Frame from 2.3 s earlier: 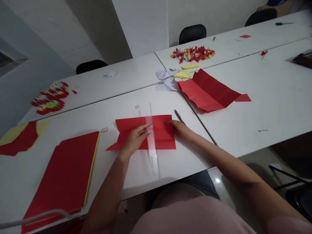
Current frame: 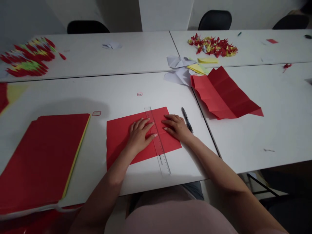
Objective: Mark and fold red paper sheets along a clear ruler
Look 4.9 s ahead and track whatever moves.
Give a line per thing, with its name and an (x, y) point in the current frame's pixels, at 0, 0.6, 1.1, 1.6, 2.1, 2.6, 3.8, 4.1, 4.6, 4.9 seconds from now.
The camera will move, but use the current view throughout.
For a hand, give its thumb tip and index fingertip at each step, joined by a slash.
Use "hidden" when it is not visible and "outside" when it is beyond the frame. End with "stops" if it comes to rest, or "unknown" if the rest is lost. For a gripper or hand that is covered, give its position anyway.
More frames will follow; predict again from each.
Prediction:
right hand: (165, 128)/(162, 122) (164, 128)/(162, 122) (164, 128)/(162, 122) (165, 128)/(162, 122) (165, 128)/(162, 122) (164, 128)/(162, 122) (165, 128)/(162, 122) (165, 128)/(162, 122) (166, 126)/(163, 120) (173, 121)/(171, 113)

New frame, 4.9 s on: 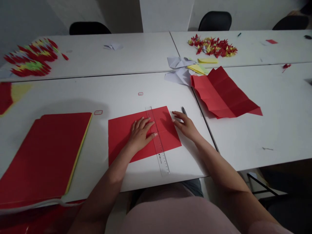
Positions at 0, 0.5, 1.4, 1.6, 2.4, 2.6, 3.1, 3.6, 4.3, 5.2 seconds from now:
red paper sheet: (144, 134) (144, 132) (145, 133) (145, 133) (145, 133) (145, 133) (145, 134) (145, 133) (144, 135) (138, 136)
clear plastic ruler: (157, 138) (157, 138) (157, 138) (157, 138) (157, 138) (157, 139) (157, 139) (158, 138) (157, 139) (159, 145)

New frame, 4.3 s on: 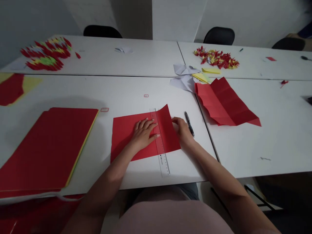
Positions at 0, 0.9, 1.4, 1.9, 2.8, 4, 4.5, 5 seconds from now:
left hand: (159, 134)/(158, 125) (152, 133)/(157, 123) (152, 133)/(154, 123) (158, 133)/(156, 124) (152, 134)/(157, 123) (156, 134)/(156, 126) (154, 134)/(156, 125) (152, 134)/(157, 123)

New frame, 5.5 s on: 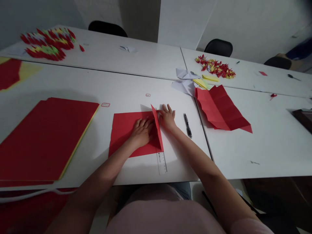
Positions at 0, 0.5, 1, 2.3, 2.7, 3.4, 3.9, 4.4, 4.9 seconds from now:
red paper sheet: (139, 133) (140, 133) (140, 133) (140, 133) (141, 133) (141, 133) (141, 132) (147, 134) (159, 133)
clear plastic ruler: (158, 142) (158, 142) (157, 142) (157, 142) (157, 142) (158, 142) (158, 142) (154, 137) (144, 135)
left hand: (152, 133)/(154, 125) (150, 132)/(156, 122) (152, 132)/(154, 121) (150, 133)/(155, 119) (151, 133)/(156, 119) (151, 133)/(156, 119) (151, 132)/(155, 120) (152, 129)/(154, 122) (141, 129)/(140, 120)
right hand: (162, 116)/(156, 112) (164, 120)/(157, 118) (166, 128)/(159, 125) (164, 118)/(158, 116) (167, 130)/(160, 130) (170, 148)/(164, 147) (169, 160)/(163, 155) (173, 136)/(171, 140) (186, 134)/(188, 143)

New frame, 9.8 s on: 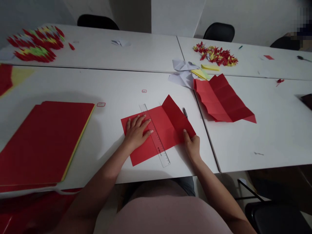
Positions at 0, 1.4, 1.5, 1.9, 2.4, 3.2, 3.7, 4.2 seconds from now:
right hand: (184, 130)/(187, 141) (184, 130)/(187, 141) (184, 130)/(186, 140) (184, 130)/(186, 141) (184, 130)/(187, 141) (184, 130)/(187, 140) (183, 131)/(181, 135) (178, 141)/(173, 127)

